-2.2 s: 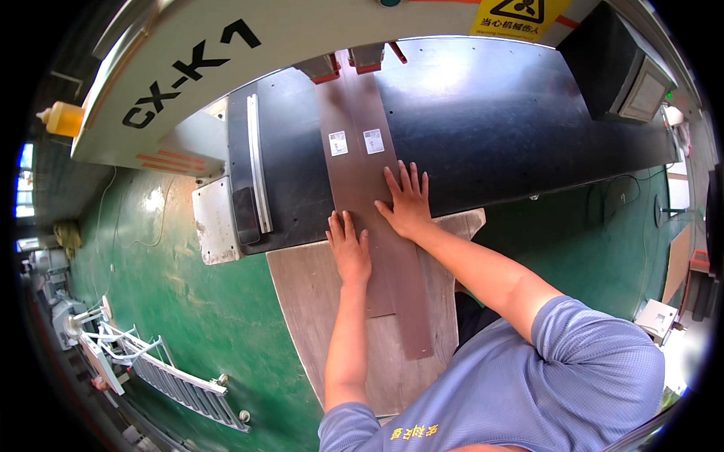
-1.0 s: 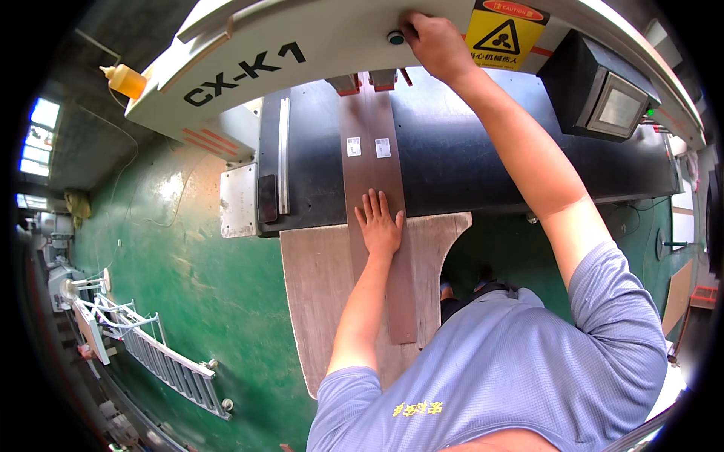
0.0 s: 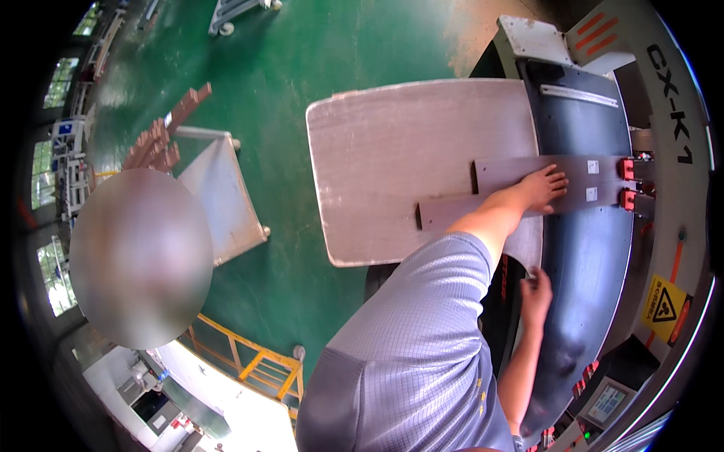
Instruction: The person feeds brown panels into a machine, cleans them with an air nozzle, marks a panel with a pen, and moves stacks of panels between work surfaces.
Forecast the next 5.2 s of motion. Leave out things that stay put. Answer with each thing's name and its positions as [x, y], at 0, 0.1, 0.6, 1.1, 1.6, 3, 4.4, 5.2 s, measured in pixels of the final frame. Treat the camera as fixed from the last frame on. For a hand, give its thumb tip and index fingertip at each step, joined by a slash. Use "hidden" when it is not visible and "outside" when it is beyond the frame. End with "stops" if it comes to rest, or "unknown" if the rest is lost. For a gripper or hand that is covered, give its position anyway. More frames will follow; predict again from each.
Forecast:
air blow gun with blue hose: hidden hidden hidden hidden hidden [523, 447] [499, 394] [498, 348]
left hand: [550, 210]/[564, 188] [544, 203]/[556, 178] [393, 212]/[394, 184] [366, 209]/[373, 170] [405, 254]/[416, 226] [518, 426]/[528, 424] [404, 374]/[406, 363] [451, 294]/[459, 268]
right hand: [526, 282]/[537, 269] [502, 301]/[509, 287] [441, 358]/[447, 352] [334, 382]/[332, 381] [364, 377]/[364, 374] [523, 445]/[521, 449] [491, 398]/[496, 397] [484, 352]/[496, 346]

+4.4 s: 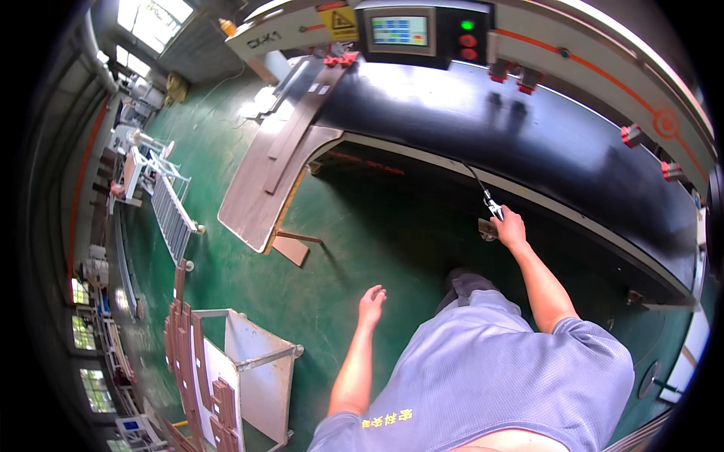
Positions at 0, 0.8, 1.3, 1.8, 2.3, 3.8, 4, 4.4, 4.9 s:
long brown panel: [303, 127] [303, 127] [307, 120] [310, 122] [289, 147] [284, 137] [290, 125] [290, 117] [293, 107]
medium brown panel: [296, 118] [296, 118] [298, 112] [302, 106] [294, 163] [292, 141] [306, 125] [308, 115] [312, 104]
air blow gun with blue hose: [493, 207] [383, 179] [365, 167] [349, 165] [351, 141] [319, 151] [313, 150] [316, 141] [327, 117]
left hand: [386, 292]/[384, 285] [319, 198]/[309, 186] [320, 144]/[304, 127] [330, 123]/[318, 105] [277, 179]/[288, 157] [302, 170]/[292, 155] [301, 158]/[297, 143] [301, 151]/[299, 136] [311, 131]/[308, 115]
right hand: [494, 219]/[502, 213] [377, 191]/[384, 181] [363, 170]/[371, 162] [343, 175]/[355, 164] [347, 146]/[355, 145] [319, 164]/[320, 151] [317, 160]/[319, 144] [318, 147]/[321, 133] [327, 125]/[330, 113]

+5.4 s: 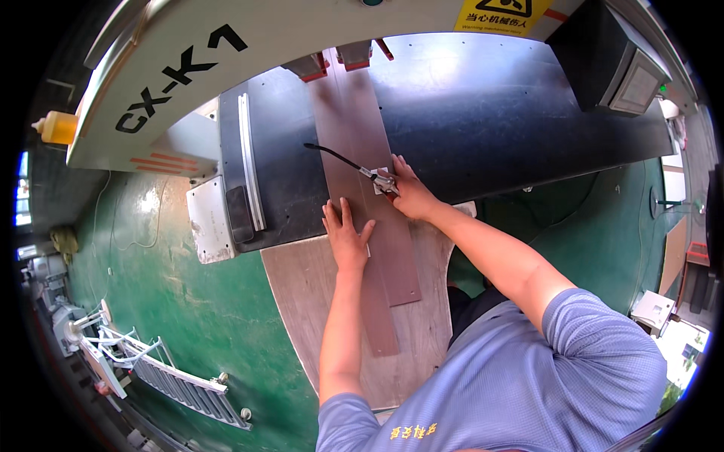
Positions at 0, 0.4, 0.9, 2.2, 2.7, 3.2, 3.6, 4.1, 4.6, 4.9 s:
long brown panel: [352, 198] [348, 200] [353, 222] [374, 247] [376, 266] [383, 292] [383, 292] [367, 247] hidden hidden
medium brown panel: [381, 175] [378, 174] [381, 184] [386, 192] [388, 205] [388, 205] [388, 205] [390, 199] hidden hidden
air blow gun with blue hose: [381, 181] [380, 182] [447, 155] [599, 198] [486, 289] [483, 303] [500, 268] [520, 253] [515, 249] [514, 250]
left hand: [371, 222]/[342, 198] [372, 223]/[342, 198] [396, 210]/[364, 189] [390, 206]/[359, 186] [388, 273]/[368, 256] [394, 345]/[366, 348] [413, 315]/[388, 305] [403, 230]/[357, 217] unknown
right hand: [391, 194]/[377, 169] [388, 193]/[376, 170] [454, 177]/[438, 165] [595, 194]/[580, 205] [498, 297]/[504, 288] [496, 307]/[498, 296] [513, 273]/[516, 270] [526, 263]/[520, 268] [522, 263]/[518, 265] [519, 263]/[516, 263]

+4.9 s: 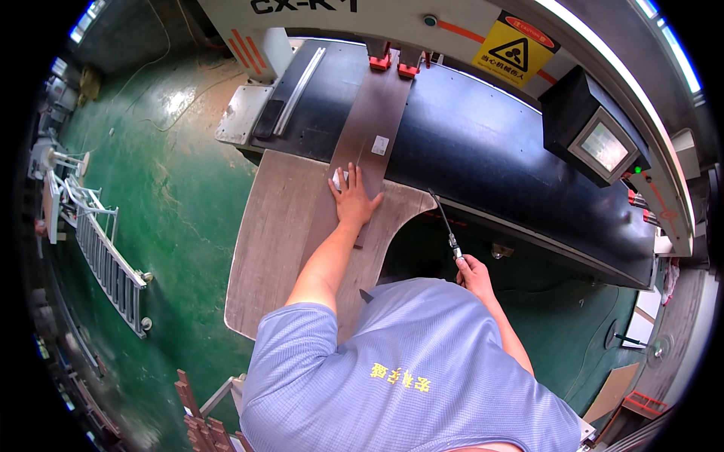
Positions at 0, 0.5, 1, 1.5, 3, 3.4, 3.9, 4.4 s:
long brown panel: hidden hidden hidden [342, 170] [343, 170] [333, 191] [324, 222] [312, 236]
medium brown panel: hidden hidden hidden [380, 151] [380, 151] [374, 174] [377, 215] [330, 214]

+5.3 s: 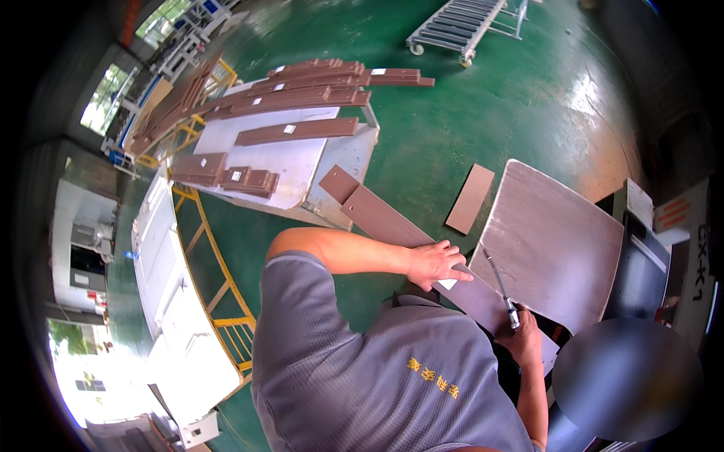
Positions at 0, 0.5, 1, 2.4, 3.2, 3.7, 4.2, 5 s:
long brown panel: [430, 260] [359, 183] [294, 101] hidden hidden hidden hidden hidden
medium brown panel: [452, 275] [367, 185] [288, 92] [302, 90] hidden hidden hidden hidden
air blow gun with blue hose: [511, 312] [422, 205] [316, 94] [429, 282] [444, 405] [510, 387] [567, 373] [575, 313]
brown panel with white label: [296, 131] [296, 131] [296, 131] [382, 143] [567, 233] [562, 232] [562, 232] [590, 269]
short brown panel with white label: hidden hidden hidden hidden [553, 254] [547, 279] [584, 322] [581, 303]
left hand: [429, 287]/[469, 279] [355, 200]/[386, 180] [280, 109]/[293, 88] [368, 163]/[387, 133] [561, 243]/[576, 231] [534, 292]/[561, 279] [575, 325]/[577, 349] [582, 270]/[595, 269]
right hand: [502, 338]/[516, 317] [424, 224]/[429, 200] [332, 111]/[319, 85] [412, 284]/[422, 283] [433, 400]/[436, 399] [498, 389]/[500, 387] [553, 376]/[562, 373] [571, 313]/[574, 329]

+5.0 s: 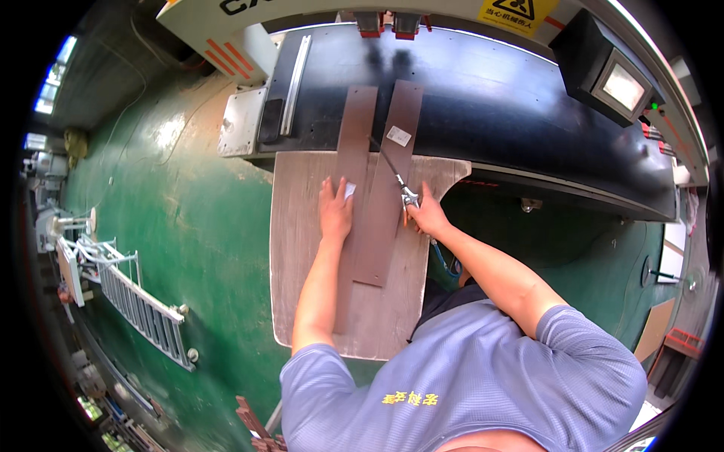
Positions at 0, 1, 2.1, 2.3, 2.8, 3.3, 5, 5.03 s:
air blow gun with blue hose: [407, 195] [412, 122] [415, 113] [413, 112] [458, 96] [458, 64] [496, 249] [495, 249]
brown panel with white label: [347, 198] [372, 121] [372, 114] [372, 113] [374, 118] [374, 117] [376, 132] [378, 134]
short brown panel with white label: [390, 181] [408, 111] [409, 105] [407, 101] [407, 101] [406, 100] [411, 108] [410, 105]
left hand: [350, 203]/[343, 182] [373, 145]/[367, 124] unknown
right hand: [410, 209]/[425, 184] [416, 136]/[424, 115] [420, 126]/[422, 105] [419, 126]/[420, 107] [457, 108]/[458, 98] [458, 72]/[454, 67] [495, 267]/[496, 260] [494, 265]/[494, 258]

